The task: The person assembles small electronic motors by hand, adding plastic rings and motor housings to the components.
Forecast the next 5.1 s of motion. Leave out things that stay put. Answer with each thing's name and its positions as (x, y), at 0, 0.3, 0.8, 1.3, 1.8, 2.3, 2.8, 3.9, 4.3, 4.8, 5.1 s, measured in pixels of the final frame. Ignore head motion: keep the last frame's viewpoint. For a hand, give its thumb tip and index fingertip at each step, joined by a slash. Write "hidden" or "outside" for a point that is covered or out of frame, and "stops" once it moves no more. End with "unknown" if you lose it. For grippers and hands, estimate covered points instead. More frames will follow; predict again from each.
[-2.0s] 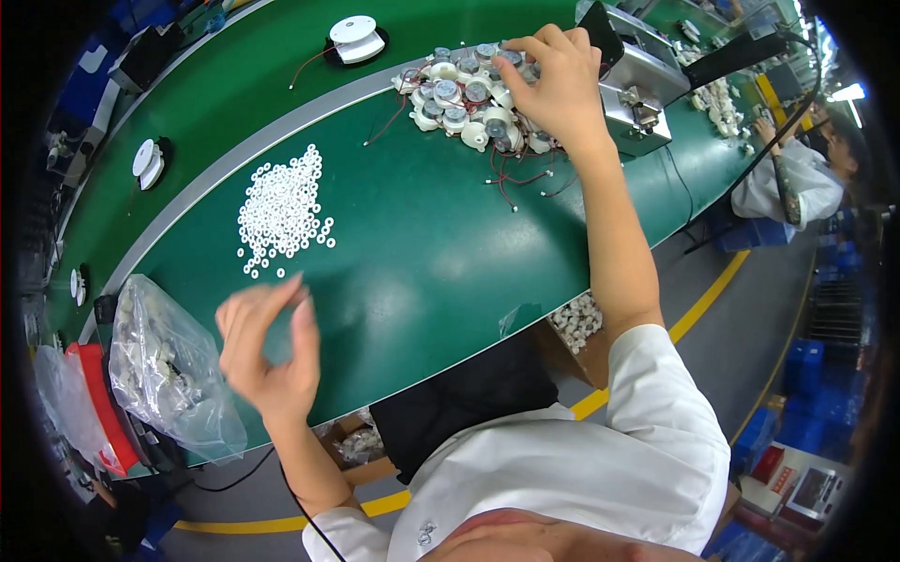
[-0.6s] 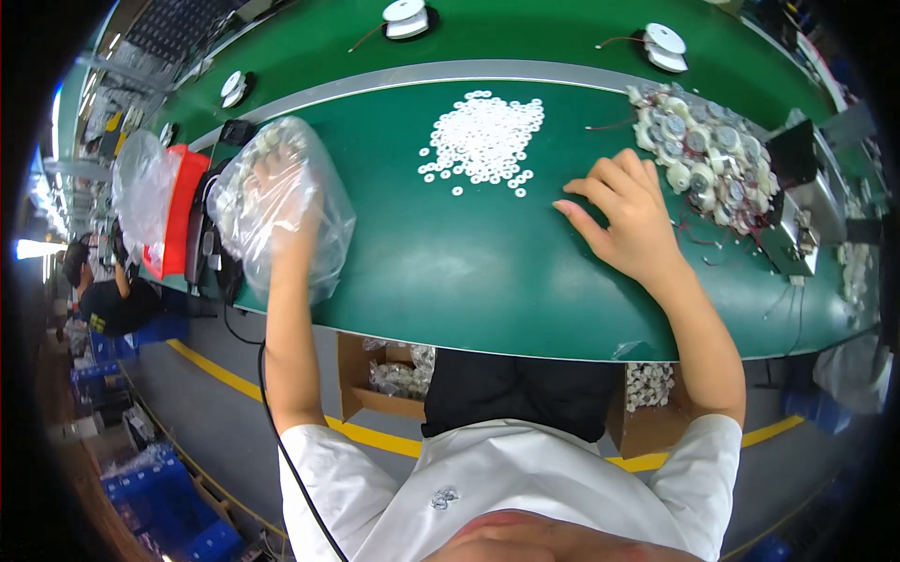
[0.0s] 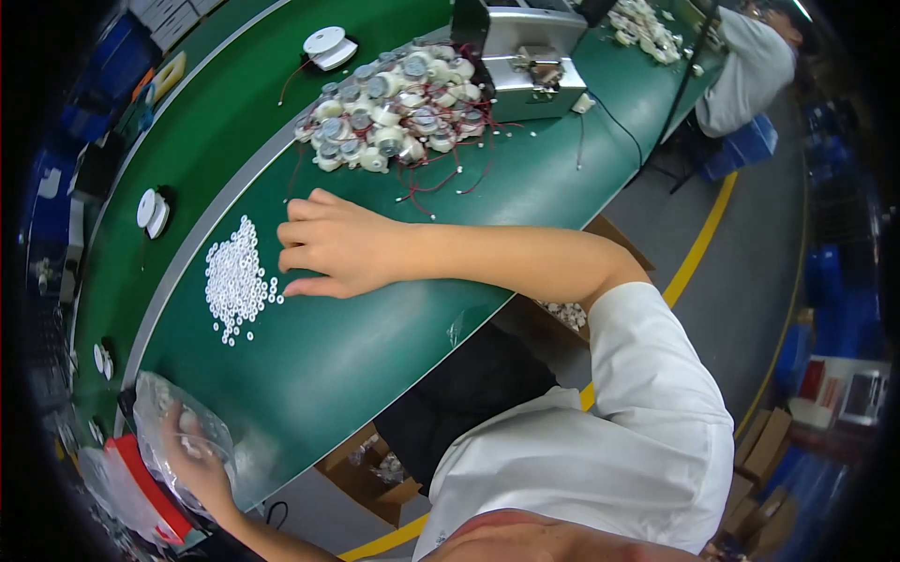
white motor with wires: (194, 447) (230, 538) (316, 297) (312, 300) (388, 375) (383, 379) (364, 336) (311, 240) (320, 219) (310, 236) (300, 243)
white motor with wires: (582, 103) (582, 103) (586, 118) (319, 260) (250, 328) (229, 257) hidden hidden hidden hidden hidden
small white plastic ring: hidden hidden hidden hidden (277, 303) (277, 303) (277, 303) (282, 300) (309, 257) stops
left hand: (191, 427)/(174, 406) (234, 541)/(219, 527) (329, 313)/(321, 268) (317, 307)/(313, 272) (392, 392)/(406, 366) (383, 401)/(403, 372) (366, 351)/(378, 319) (288, 308)/(275, 285) (312, 267)/(300, 245) (333, 260)/(292, 232) (316, 254)/(277, 231)
right hand: (296, 297)/(300, 270) (398, 79)/(409, 85) (573, 124)/(582, 108) (412, 103)/(401, 86) (301, 277)/(249, 265) (249, 271)/(230, 241) (445, 39)/(449, 20) (314, 248)/(309, 233) (307, 220)/(325, 208) (287, 225)/(313, 232) (294, 234)/(311, 246)

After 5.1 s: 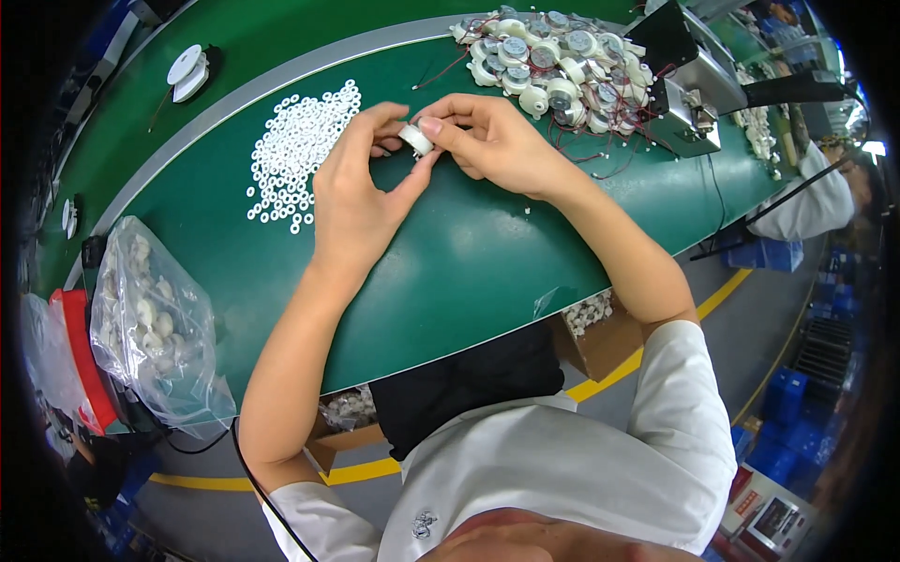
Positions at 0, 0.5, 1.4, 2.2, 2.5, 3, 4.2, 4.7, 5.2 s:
white motor with wires: (416, 138) (416, 143) (413, 142) (568, 28) hidden hidden hidden hidden hidden
white motor with wires: hidden hidden hidden hidden hidden hidden (148, 370) (389, 262) (411, 163)
small white plastic ring: hidden hidden hidden hidden hidden hidden hidden (315, 234) (351, 209)
left hand: (427, 159)/(405, 111) (417, 183)/(418, 130) (413, 190)/(414, 143) (402, 184)/(405, 150) (398, 179)/(399, 150) (223, 293)/(221, 305) (159, 349)/(136, 366) (394, 284)/(361, 235) (342, 214)/(341, 203)
right hand: (418, 125)/(418, 148) (414, 146)/(422, 127) (415, 159)/(410, 136) (548, 18)/(565, 17) (551, 9)/(570, 6) (428, 153)/(433, 134) (417, 182)/(418, 164) (397, 250)/(362, 249) (409, 142)/(405, 148)

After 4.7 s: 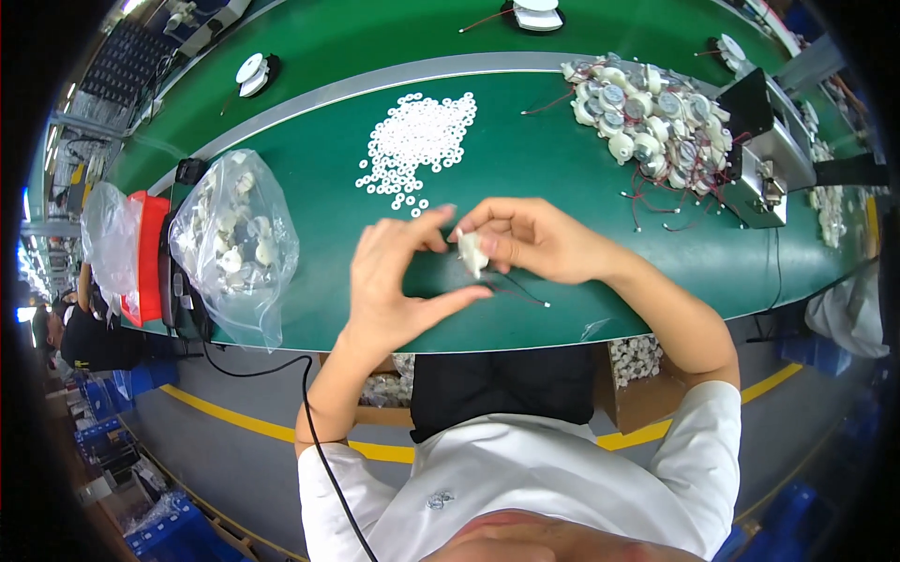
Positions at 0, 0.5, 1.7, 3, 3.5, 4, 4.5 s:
white motor with wires: (472, 253) (510, 176) (527, 157) (528, 174) (539, 166) (528, 166) (527, 168)
small white plastic ring: (416, 212) (450, 202) (511, 176) (509, 180) (512, 179) (512, 179) hidden
left hand: (471, 274)/(455, 223) (441, 204)/(443, 194) (507, 193)/(515, 136) (527, 194)/(512, 103) (505, 189)/(504, 102) (509, 190)/(508, 125) (506, 192)/(526, 156)
right hand: (482, 244)/(452, 236) (512, 158)/(508, 162) (521, 153)/(537, 149) (518, 159)/(528, 158) (532, 152)/(537, 161) (521, 166)/(529, 162) (518, 177)/(532, 164)

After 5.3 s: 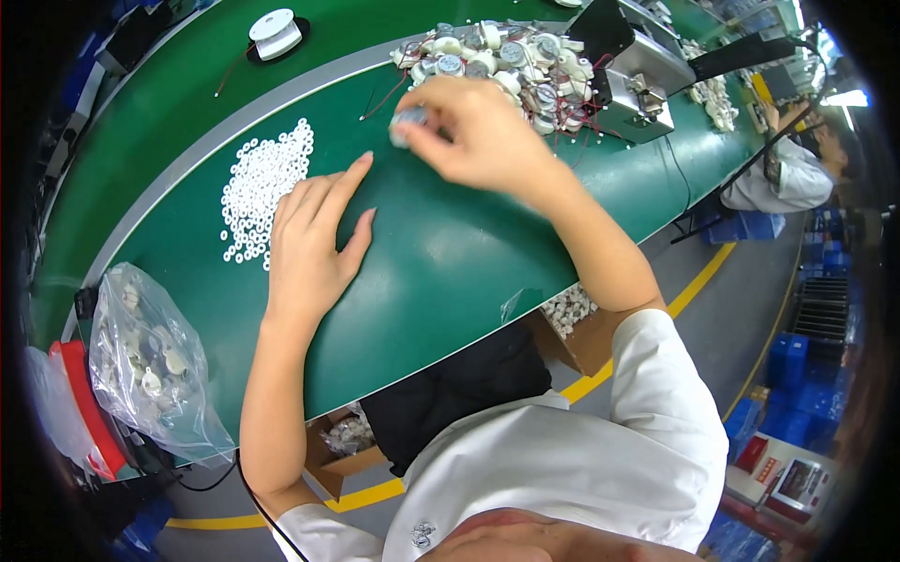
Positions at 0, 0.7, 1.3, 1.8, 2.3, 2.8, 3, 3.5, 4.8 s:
white motor with wires: hidden hidden hidden hidden (204, 442) (365, 236) (366, 186) (395, 157) (395, 161)
small white plastic ring: hidden hidden (288, 265) (288, 265) (288, 265) (288, 265) (288, 265) (375, 182) (378, 179)
clear plastic bag of motors: (152, 358) (152, 358) (152, 358) (145, 341) (147, 358) stops
left hand: (363, 217)/(371, 161) (356, 222)/(356, 188) (139, 453)/(137, 460) (198, 371)/(176, 363) (209, 431)/(184, 435) (312, 286)/(287, 277) (290, 279)/(271, 266) (368, 192)/(363, 158) (381, 188)/(359, 141)
right hand: (405, 134)/(405, 113) (435, 102)/(445, 85) (374, 252)/(377, 238) (376, 245)/(381, 232) (370, 292)/(324, 228) (367, 269)/(320, 224) (358, 221)/(319, 167) (389, 153)/(388, 143) (396, 157)/(390, 144)

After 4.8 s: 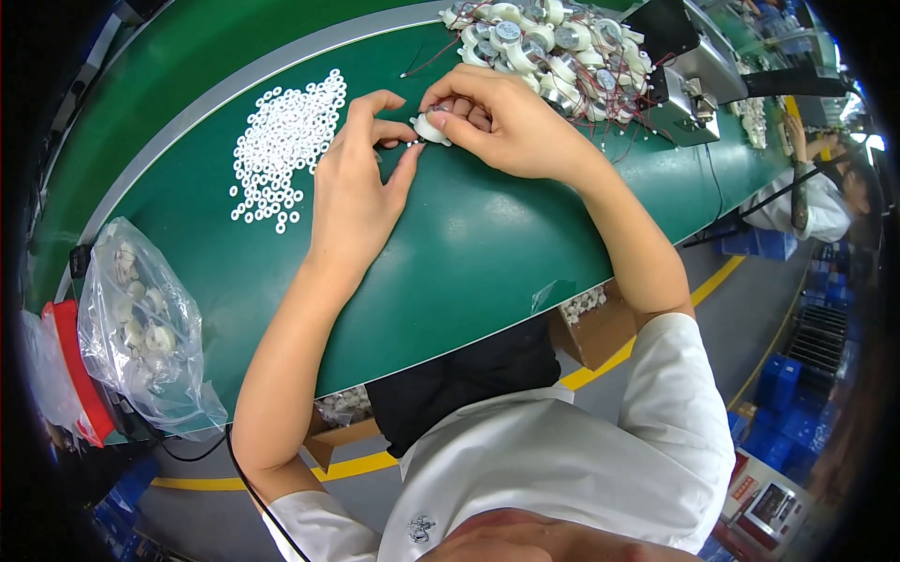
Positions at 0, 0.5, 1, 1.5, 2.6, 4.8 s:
white motor with wires: (433, 126) (426, 126) (428, 128) (428, 125) (408, 131) (531, 16)
left hand: (415, 154)/(397, 100) (424, 165)/(410, 103) (422, 168)/(424, 120) (421, 169)/(423, 117) (414, 169)/(409, 133) (396, 187)/(400, 131)
right hand: (436, 122)/(429, 108) (427, 130)/(419, 112) (427, 129)/(419, 111) (432, 124)/(417, 109) (420, 141)/(410, 125) (517, 17)/outside

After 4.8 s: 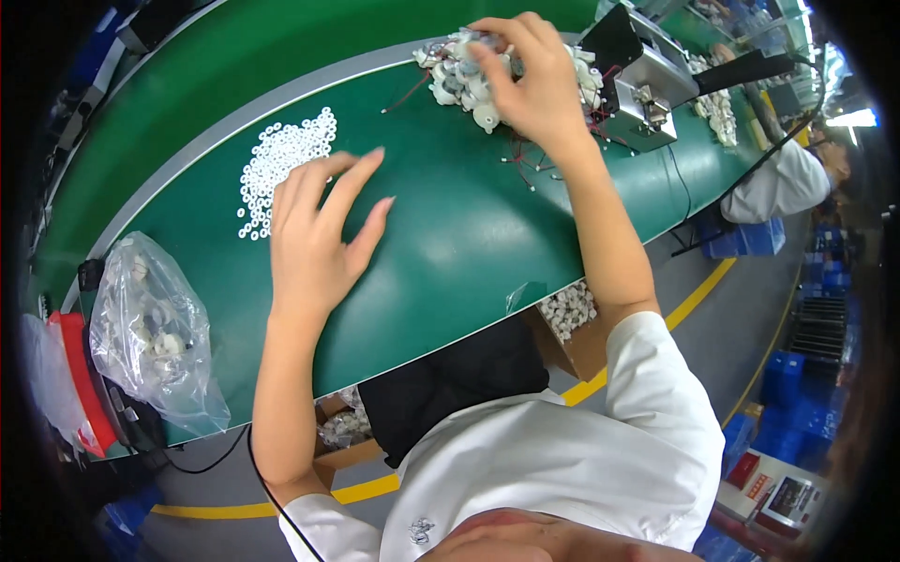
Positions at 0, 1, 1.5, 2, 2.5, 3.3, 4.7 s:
white motor with wires: hidden hidden hidden (215, 387) (410, 136) (421, 176) (386, 161)
small white plastic ring: hidden hidden hidden hidden hidden (326, 181) (376, 174)
left hand: (378, 206)/(379, 157) (184, 318)/(155, 302) (178, 321)/(159, 307) (213, 407)/(178, 397) (334, 185)/(335, 166) (339, 194)/(335, 170) (397, 182)/(377, 126)
right hand: (473, 51)/(479, 35) (439, 101)/(439, 80) (411, 138)/(410, 116) (385, 230)/(361, 184) (393, 164)/(383, 126) (408, 174)/(382, 163) (370, 153)/(395, 155)

